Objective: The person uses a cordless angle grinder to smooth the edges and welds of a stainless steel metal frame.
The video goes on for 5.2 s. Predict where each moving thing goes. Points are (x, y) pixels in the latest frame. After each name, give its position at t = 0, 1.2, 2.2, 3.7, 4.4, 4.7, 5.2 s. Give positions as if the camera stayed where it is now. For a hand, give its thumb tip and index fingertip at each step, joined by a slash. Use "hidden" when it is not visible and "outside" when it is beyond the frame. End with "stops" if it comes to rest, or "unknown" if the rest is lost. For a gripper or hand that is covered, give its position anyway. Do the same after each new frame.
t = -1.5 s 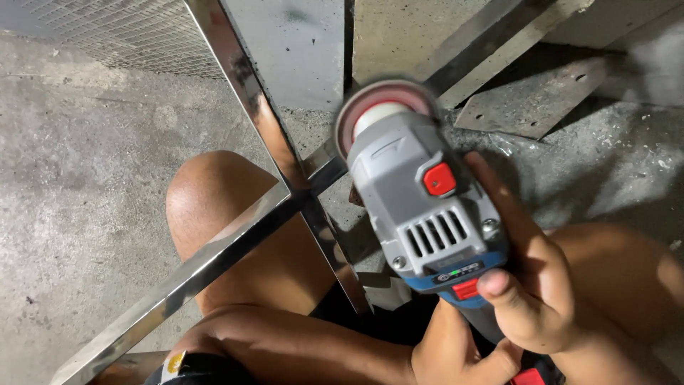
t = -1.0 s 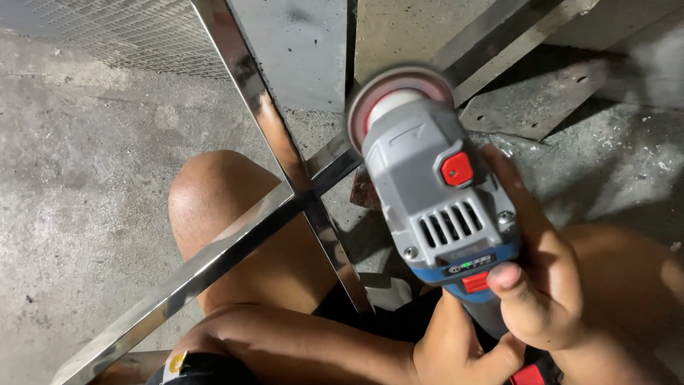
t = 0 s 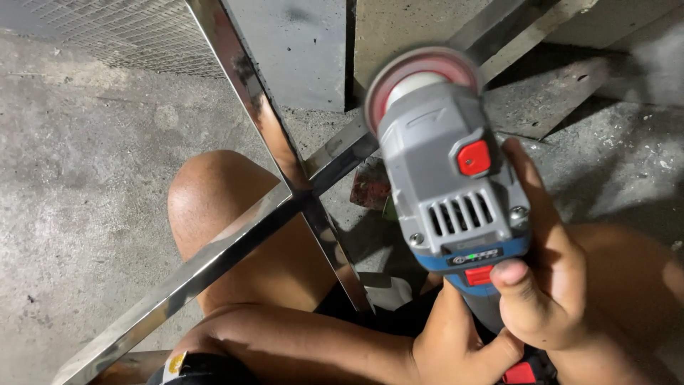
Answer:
gray and blue cordless angle grinder: (457, 205) (453, 206) (493, 204) (468, 203) (469, 198) (486, 184) (456, 198)
left hand: (517, 327)/(498, 257) (515, 328)/(498, 260) (523, 338)/(496, 262) (518, 332)/(512, 277) (518, 330)/(511, 272) (519, 329)/(506, 261) (515, 330)/(507, 271)
right hand: (502, 266)/(506, 155) (503, 264)/(502, 148) (482, 291)/(538, 161) (469, 287)/(522, 153) (467, 286)/(514, 153) (476, 274)/(527, 143) (467, 285)/(508, 147)

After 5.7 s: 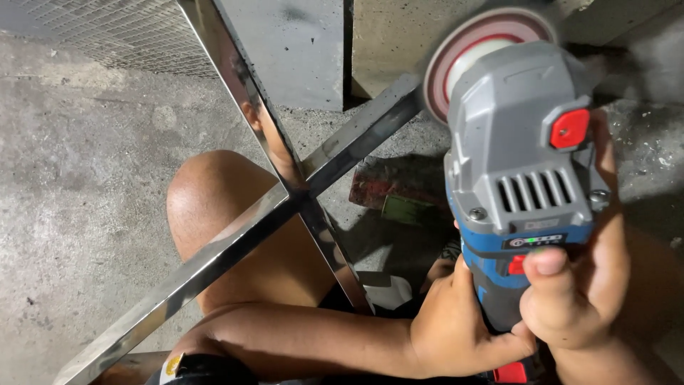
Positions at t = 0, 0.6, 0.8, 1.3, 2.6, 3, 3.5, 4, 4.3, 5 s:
gray and blue cordless angle grinder: (529, 185) (459, 205) (469, 194) (459, 199) (471, 194) (468, 194) (478, 188) (486, 184) (470, 193) (482, 188)
left hand: (523, 330)/(493, 241) (515, 334)/(499, 266) (516, 333)/(495, 255) (514, 331)/(501, 259) (516, 330)/(501, 255) (516, 329)/(502, 255) (517, 328)/(502, 248) stops
right hand: (534, 247)/(580, 126) (490, 280)/(512, 151) (496, 271)/(519, 146) (488, 276)/(508, 152) (495, 274)/(520, 142) (494, 273)/(516, 148) (498, 264)/(521, 143) (498, 258)/(537, 134) (495, 267)/(519, 141) (500, 263)/(532, 139)

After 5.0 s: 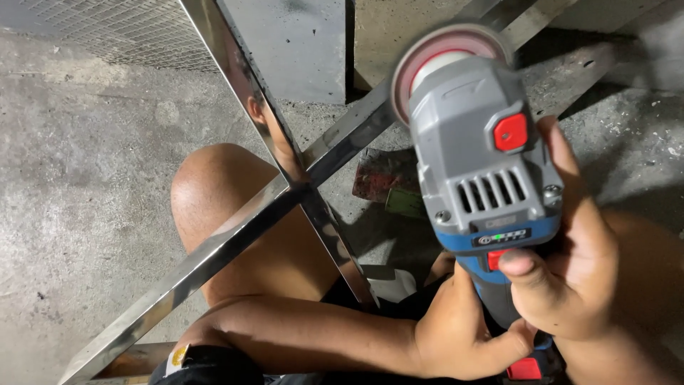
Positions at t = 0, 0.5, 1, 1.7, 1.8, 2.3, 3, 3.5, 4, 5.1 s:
gray and blue cordless angle grinder: (487, 184) (526, 175) (493, 186) (485, 177) (475, 186) (482, 180) (459, 194) (467, 186) (467, 184) (531, 164)
left hand: (523, 329)/(503, 246) (526, 323)/(503, 233) (521, 324)/(501, 244) (518, 319)/(501, 237) (517, 322)/(502, 245) (518, 321)/(504, 244) (517, 322)/(510, 257) (518, 319)/(501, 244) (517, 319)/(503, 248) (529, 315)/(506, 226)
right hand: (505, 260)/(539, 134) (536, 237)/(581, 119) (508, 253)/(539, 134) (500, 249)/(531, 127) (495, 260)/(514, 136) (499, 256)/(534, 130) (491, 268)/(512, 140) (493, 260)/(519, 134) (494, 262)/(514, 136) (577, 221)/(593, 123)

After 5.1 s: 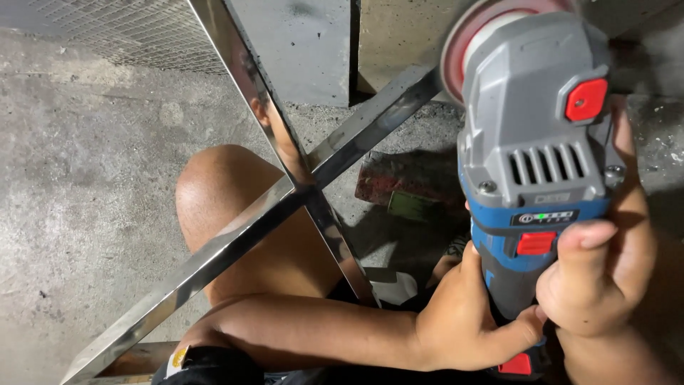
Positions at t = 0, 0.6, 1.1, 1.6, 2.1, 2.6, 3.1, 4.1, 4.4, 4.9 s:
gray and blue cordless angle grinder: (540, 166) (489, 177) (500, 171) (493, 170) (483, 175) (476, 178) (458, 187) (488, 176) (470, 188) (468, 189)
left hand: (535, 319)/(513, 228) (524, 320)/(510, 237) (528, 320)/(512, 236) (528, 319)/(515, 238) (526, 320)/(516, 244) (525, 320)/(513, 240) (522, 320)/(509, 243) (523, 320)/(508, 239) (521, 323)/(512, 250) (521, 322)/(514, 251)
right hand: (588, 224)/(604, 124) (531, 246)/(548, 137) (539, 242)/(551, 145) (536, 242)/(540, 148) (531, 244)/(536, 146) (527, 243)/(531, 135) (515, 243)/(518, 140) (528, 245)/(548, 141) (521, 253)/(527, 153) (519, 250)/(528, 150)

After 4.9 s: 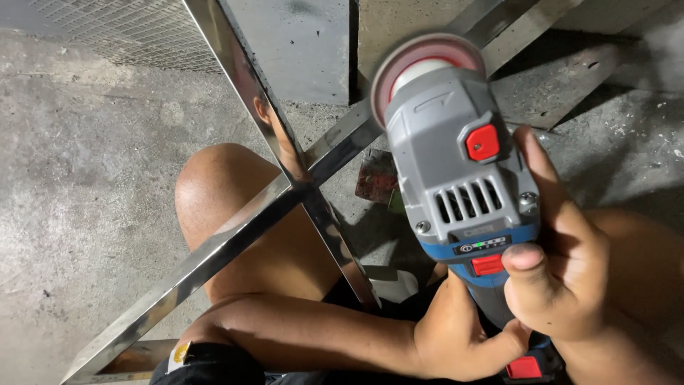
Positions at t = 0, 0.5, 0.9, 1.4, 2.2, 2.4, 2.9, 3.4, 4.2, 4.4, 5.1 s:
gray and blue cordless angle grinder: (464, 192) (464, 192) (484, 179) (490, 172) (526, 164) (515, 169) (470, 186) (471, 183) (480, 177) (497, 169) (483, 174)
left hand: (518, 325)/(511, 254) (519, 326)/(507, 250) (522, 325)/(504, 241) (524, 316)/(507, 239) (527, 314)/(503, 225) (526, 315)/(504, 228) (521, 319)/(509, 248) (518, 317)/(508, 244) (524, 315)/(505, 238) (525, 313)/(507, 232) (523, 315)/(509, 238)
right hand: (513, 254)/(522, 154) (515, 254)/(519, 153) (526, 245)/(538, 140) (528, 245)/(543, 137) (563, 227)/(591, 113) (551, 235)/(572, 121) (522, 254)/(523, 146) (517, 252)/(524, 152) (523, 245)/(526, 146) (533, 239)/(549, 135) (524, 244)/(540, 134)

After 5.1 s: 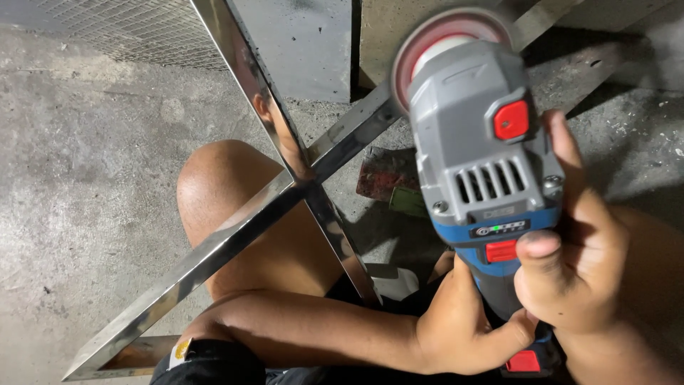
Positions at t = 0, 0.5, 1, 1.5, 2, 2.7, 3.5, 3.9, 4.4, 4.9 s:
gray and blue cordless angle grinder: (486, 174) (485, 172) (534, 150) (511, 169) (496, 170) (496, 164) (490, 166) (494, 161) (488, 161) (473, 168)
left hand: (526, 316)/(512, 239) (526, 317)/(510, 238) (530, 305)/(505, 222) (528, 315)/(510, 227) (523, 311)/(508, 234) (526, 309)/(510, 231) (523, 307)/(513, 233) (524, 304)/(512, 229) (524, 303)/(509, 231) (519, 305)/(512, 237)
right hand: (529, 244)/(545, 134) (527, 243)/(538, 140) (571, 210)/(606, 102) (550, 234)/(577, 122) (529, 237)/(558, 128) (532, 235)/(553, 127) (527, 238)/(549, 132) (529, 232)/(553, 125) (526, 232)/(540, 134) (519, 237)/(518, 149)

